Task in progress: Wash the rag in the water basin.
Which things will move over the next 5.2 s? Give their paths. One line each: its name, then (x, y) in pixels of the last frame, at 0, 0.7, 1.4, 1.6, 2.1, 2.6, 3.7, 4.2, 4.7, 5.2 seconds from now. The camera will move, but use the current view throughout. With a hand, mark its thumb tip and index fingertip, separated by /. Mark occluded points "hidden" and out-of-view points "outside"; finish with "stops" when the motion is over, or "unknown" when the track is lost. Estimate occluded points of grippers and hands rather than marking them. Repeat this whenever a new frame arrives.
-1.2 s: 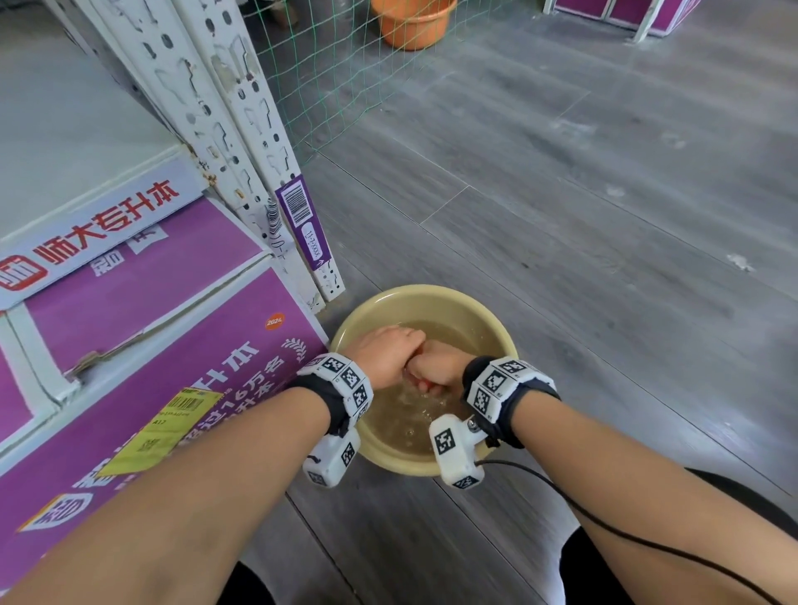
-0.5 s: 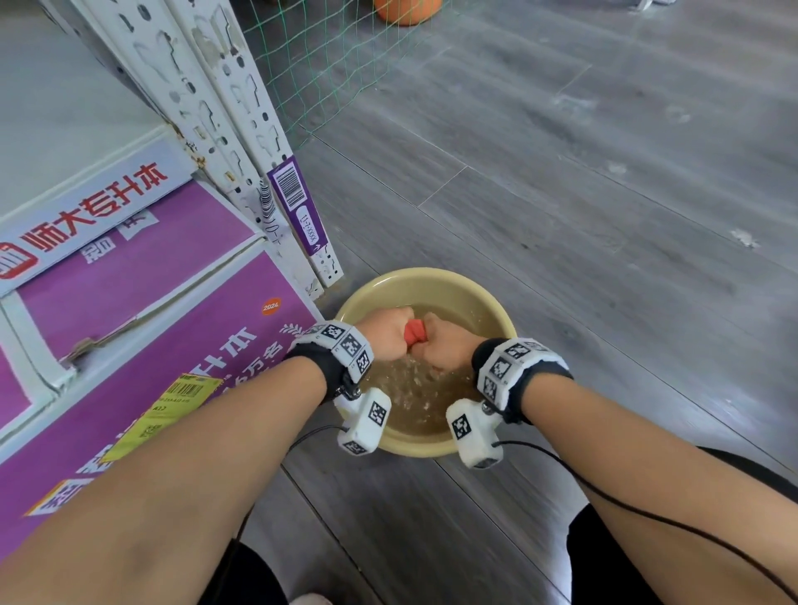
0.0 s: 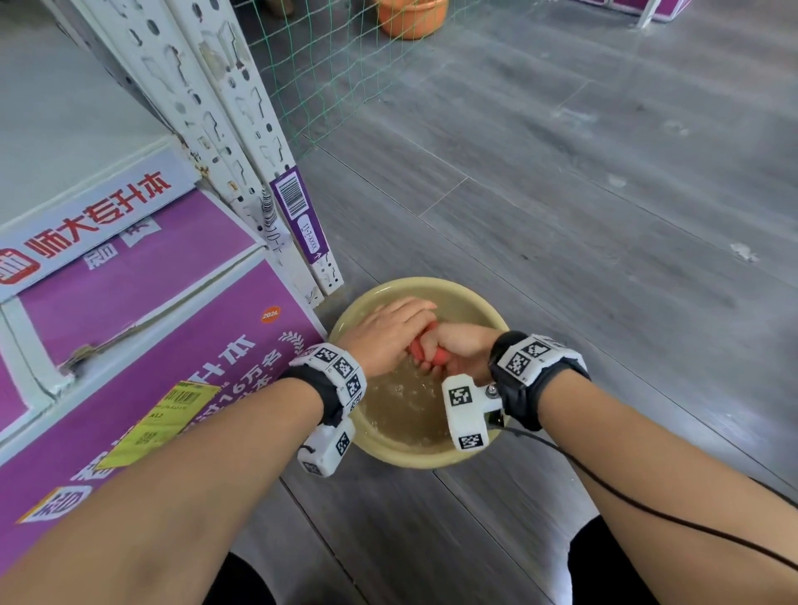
red rag: (428, 353) (419, 346) (416, 327) (418, 321) (425, 299) (417, 274) hidden hidden hidden hidden
left hand: (402, 346)/(435, 321) (411, 350)/(413, 355) (408, 335)/(406, 307) (401, 325)/(398, 303) (395, 256)/(403, 261) (374, 201)/(379, 233) unknown
right hand: (429, 362)/(419, 357) (428, 358)/(429, 367) (428, 335)/(436, 307) (444, 305)/(449, 312) (464, 274)/(461, 300) (456, 231)/(446, 260) unknown

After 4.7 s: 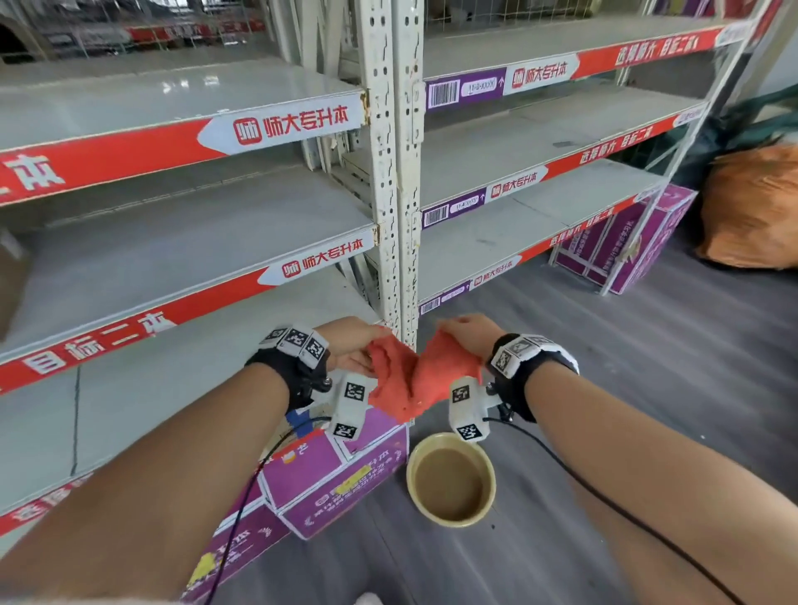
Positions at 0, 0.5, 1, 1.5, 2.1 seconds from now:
red rag: (415, 374) (355, 308) (269, 291) (300, 214) (316, 210)
left hand: (394, 333)/(394, 350) (334, 323)/(353, 288) (254, 282)/(249, 252) (277, 217)/(280, 202) (309, 222)/(309, 211)
right hand: (434, 321)/(438, 338) (354, 300)/(341, 284) (289, 268)/(290, 246) (322, 196)/(321, 195) (342, 216)/(351, 208)

